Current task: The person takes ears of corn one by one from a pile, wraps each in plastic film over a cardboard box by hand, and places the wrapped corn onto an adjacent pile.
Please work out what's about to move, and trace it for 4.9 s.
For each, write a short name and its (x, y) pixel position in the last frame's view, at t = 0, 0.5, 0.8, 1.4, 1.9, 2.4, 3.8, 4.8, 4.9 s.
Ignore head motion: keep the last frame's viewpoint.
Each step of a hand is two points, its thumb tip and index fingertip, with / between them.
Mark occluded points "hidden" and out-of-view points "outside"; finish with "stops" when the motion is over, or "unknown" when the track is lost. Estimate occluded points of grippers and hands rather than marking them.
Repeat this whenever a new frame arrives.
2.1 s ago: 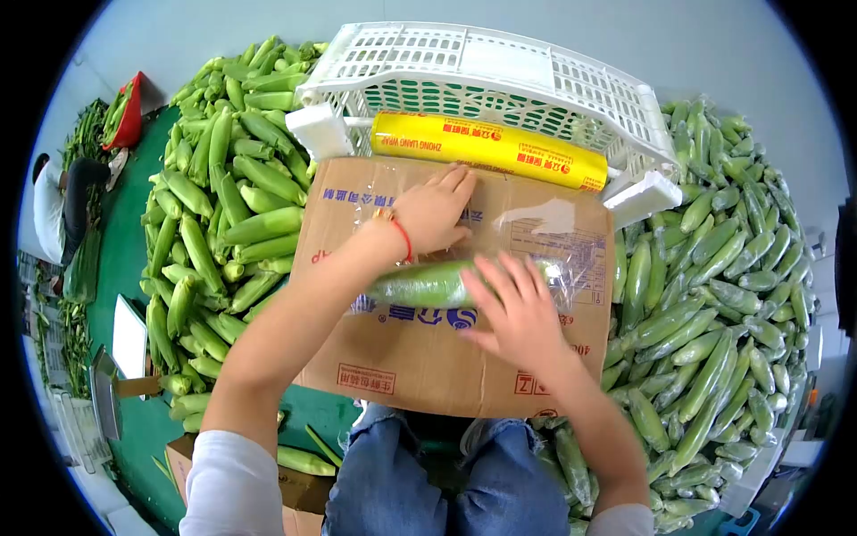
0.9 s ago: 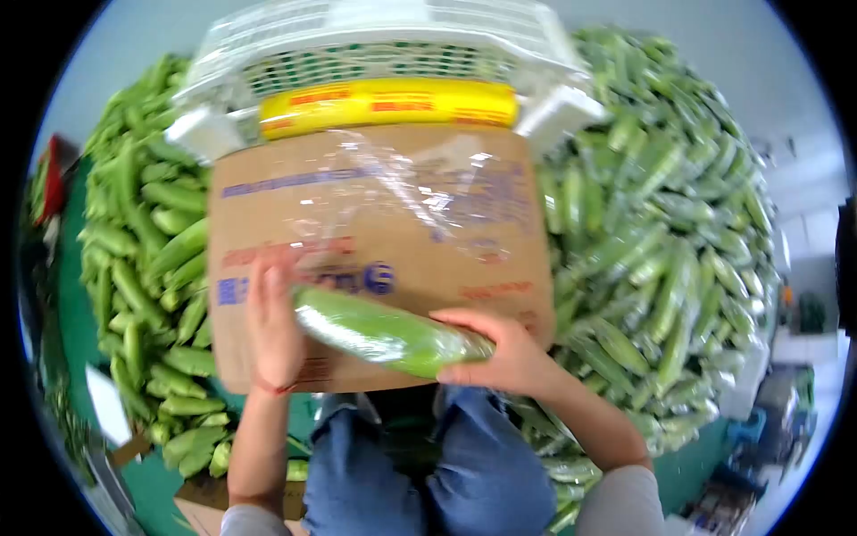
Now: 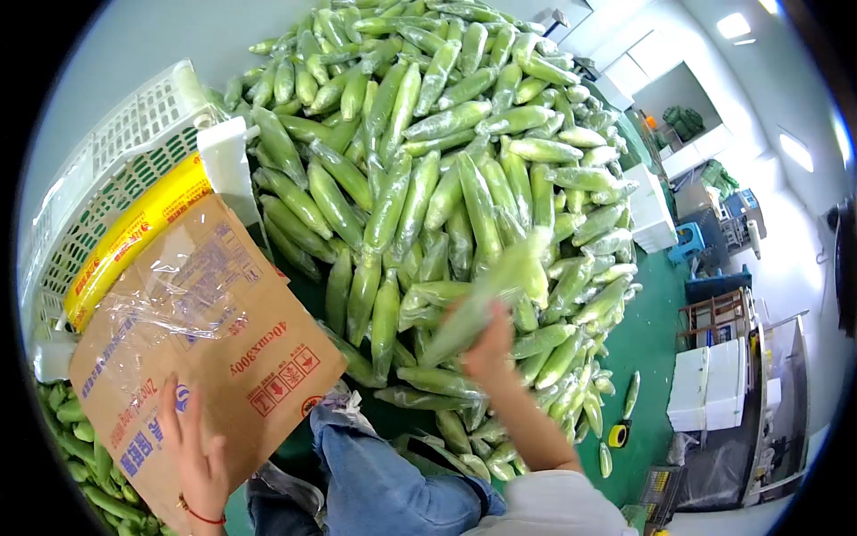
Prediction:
ear of green corn: (164, 531) (164, 531) (164, 531) (184, 520) (164, 455) (164, 434) (165, 465) (233, 521) (189, 468)
left hand: (216, 433)/(193, 390) (124, 400)/(102, 379) (138, 476)/(135, 477) (183, 508)/(188, 513) (190, 481)/(159, 452) (169, 496)/(163, 492) (169, 400)/(128, 331) (128, 372)/(101, 335) (118, 441)/(91, 414)
right hand: (496, 297)/(468, 291) (215, 335)/(204, 316) (287, 322)/(286, 320) (312, 406)/(315, 407) (300, 429)/(305, 425) (182, 408)/(181, 382) (207, 457)/(175, 425) (280, 516)/(265, 493) (243, 477)/(225, 446)

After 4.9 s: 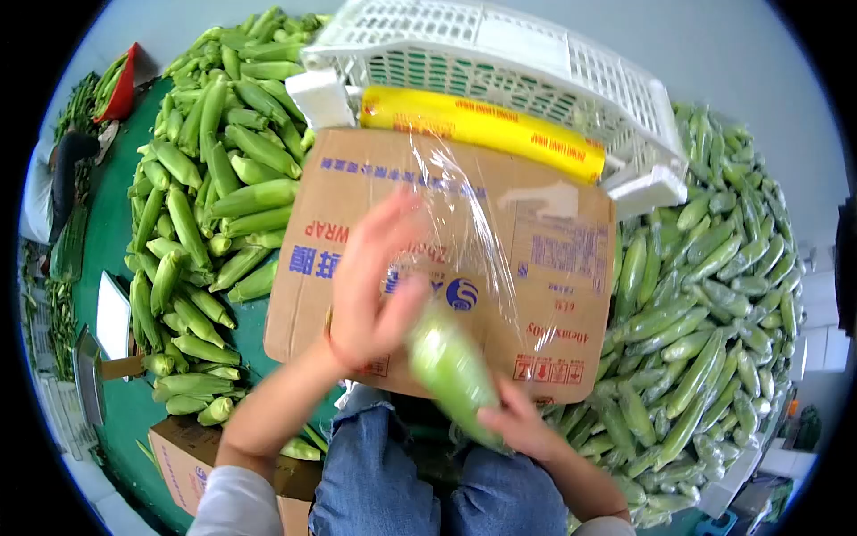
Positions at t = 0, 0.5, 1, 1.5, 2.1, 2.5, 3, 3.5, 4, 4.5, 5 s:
ear of green corn: (453, 368) (442, 352) (524, 364) (576, 395) (690, 428) hidden hidden hidden hidden hidden hidden
ear of green corn: (254, 281) (254, 281) (254, 281) (254, 281) (254, 281) (254, 281) (254, 281) (254, 281) (224, 333) (490, 336) (440, 307)
left hand: (435, 285)/(425, 224) (399, 261)/(403, 241) (423, 329)/(449, 339) (485, 439)/(486, 355) (540, 388)/(550, 345) (372, 298)/(384, 251) (298, 323)/(300, 319) (262, 303)/(254, 270) (234, 370)/(228, 353) (443, 359)/(472, 327) (373, 231)/(379, 226)
right hand: (472, 411)/(466, 369) (486, 371)/(428, 357) (641, 333)/(603, 284) (681, 345)/(640, 373) (707, 436)/(696, 419) (567, 353)/(591, 319) (595, 342)/(592, 344) (560, 381)/(559, 384) (553, 386)/(551, 388) (584, 381)/(580, 361) (490, 316)/(513, 291)

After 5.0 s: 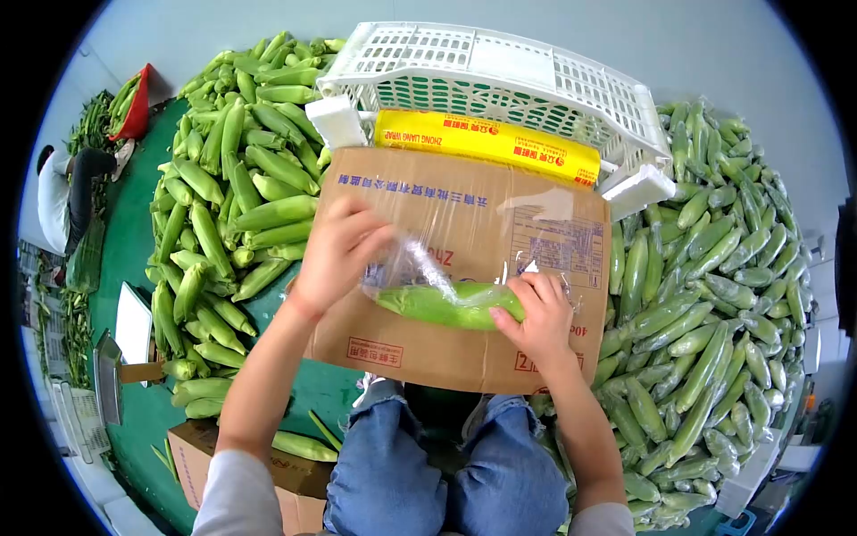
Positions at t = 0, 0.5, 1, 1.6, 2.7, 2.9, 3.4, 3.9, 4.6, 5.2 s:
ear of green corn: (449, 304) (470, 344) (462, 331) (450, 423) (479, 362) (545, 292) (688, 489) hidden hidden hidden
film-wrapped ear of corn: (696, 421) (696, 421) (696, 421) (696, 421) (696, 421) (696, 421) (696, 421) (721, 400) hidden hidden
left hand: (387, 233)/(392, 230) (457, 319)/(452, 283) (451, 313)/(452, 259) (477, 236)/(479, 192) (409, 366)/(431, 343) (549, 352)/(536, 284) (452, 346)/(461, 301) (457, 368)/(465, 320) (380, 356)/(381, 318) (350, 274)/(348, 270)
right hand: (492, 309)/(512, 286) (475, 352)/(495, 314) (463, 343)/(473, 290) (490, 442)/(478, 399) (547, 311)/(550, 277) (535, 372)/(572, 285) (673, 479)/(688, 491) (694, 428)/(714, 434) (639, 431)/(653, 421) (595, 317)/(592, 317)

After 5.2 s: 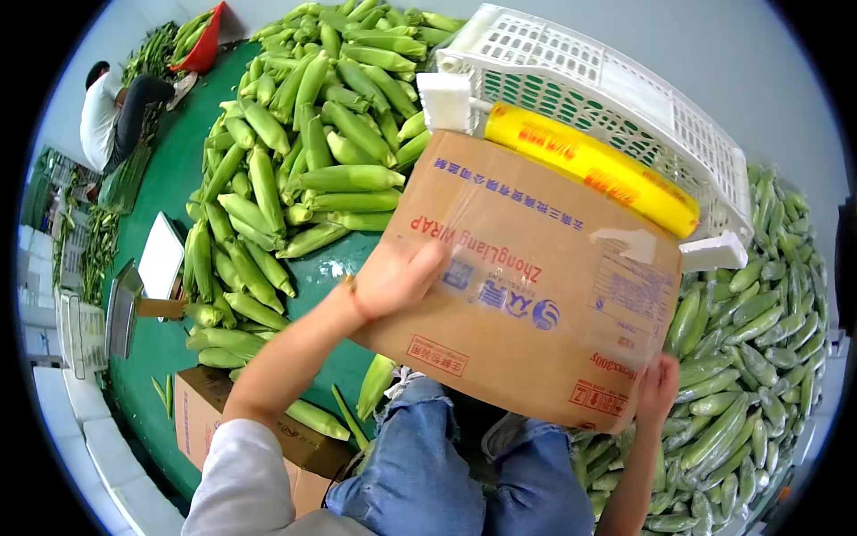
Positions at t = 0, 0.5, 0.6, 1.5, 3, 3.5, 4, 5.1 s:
ear of green corn: (375, 383) (379, 360) (342, 365) (541, 325) (541, 317) (606, 411) (599, 374) (754, 491)
left hand: (434, 269)/(434, 264) (386, 388)/(360, 363) (345, 370)/(337, 358) (430, 343)/(432, 340) (545, 263)/(574, 215) (587, 331)/(619, 298) (502, 288)/(503, 283) (528, 388)/(553, 354)
right hand: (649, 364)/(646, 363) (604, 405)/(601, 408) (604, 408)/(601, 411) (582, 337)/(600, 318) (547, 347)/(564, 301) (615, 389)/(551, 399) (617, 388)/(638, 357) (759, 494)/(759, 486)

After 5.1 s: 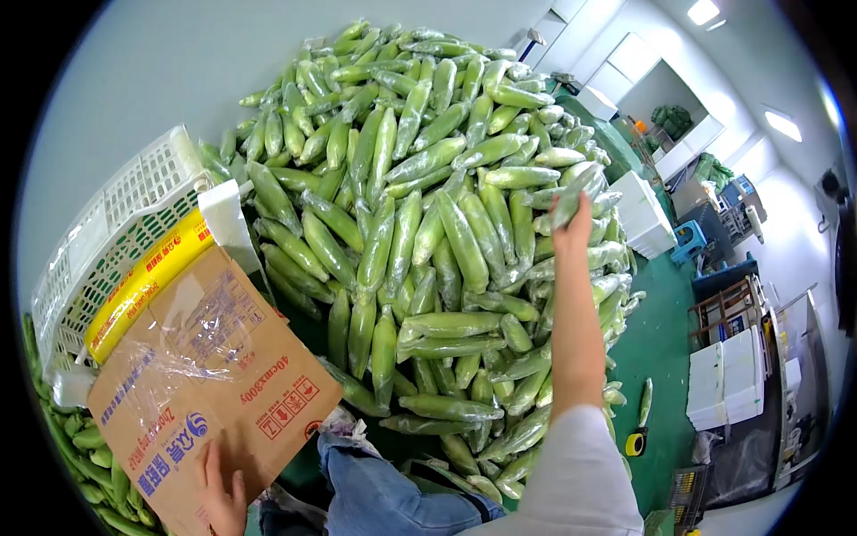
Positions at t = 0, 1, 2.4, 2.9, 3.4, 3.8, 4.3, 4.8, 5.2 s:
ear of green corn: (115, 474) (115, 474) (206, 440) (217, 429) (211, 427) (187, 422) (263, 514) (239, 460) (237, 449)
yellow roll of plastic film: (147, 281) (131, 298) (147, 283) stops
left hand: (240, 474)/(217, 443) outside (218, 502)/(190, 485) (176, 443)/(168, 436) (171, 429)/(163, 427) (160, 395)/(134, 358) (150, 397)/(139, 369) (119, 428)/(114, 416) (173, 484)/(190, 475)
right hand: (579, 193)/(569, 191) (328, 415)/(333, 414) (205, 435)/(198, 406) (195, 419)/(206, 405) (216, 448)/(187, 417) (198, 438)/(160, 413) (294, 514)/(267, 479) (176, 434)/(172, 497) (206, 391)/(197, 378)

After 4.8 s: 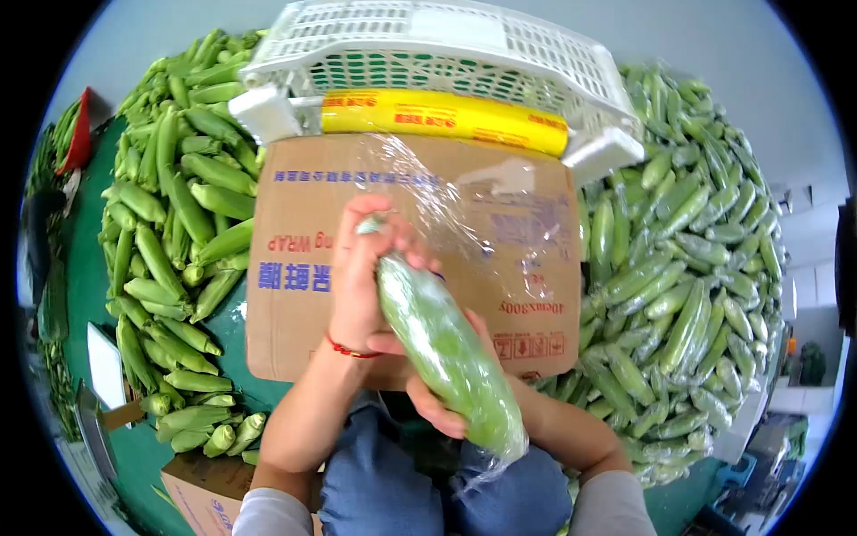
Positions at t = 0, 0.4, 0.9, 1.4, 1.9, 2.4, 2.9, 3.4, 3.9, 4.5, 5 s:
ear of green corn: (446, 351) (463, 336) (620, 339) hidden hidden hidden hidden hidden hidden hidden hidden
ear of green corn: (225, 243) (225, 243) (225, 243) (225, 243) (225, 243) (225, 243) (240, 237) (451, 321) (418, 298) (436, 337) (389, 309)
left hand: (384, 223)/(383, 203) (333, 313)/(357, 316) (544, 391)/(586, 329) (403, 342)/(423, 306) (314, 268)/(312, 267) (309, 419)/(300, 413) (231, 269)/(222, 238) (384, 349)/(417, 314) (323, 335)/(322, 331) (432, 352)/(401, 286) (401, 224)/(413, 175)
right hand: (473, 299)/(385, 357) (595, 307)/(599, 290) (573, 352)/(582, 319) (719, 381)/(713, 374) (563, 272)/(559, 266) (546, 359)/(547, 360) (536, 365)/(538, 368) (532, 368)/(538, 368) (462, 293)/(475, 270) (444, 339)/(463, 307) (429, 331)/(432, 284)

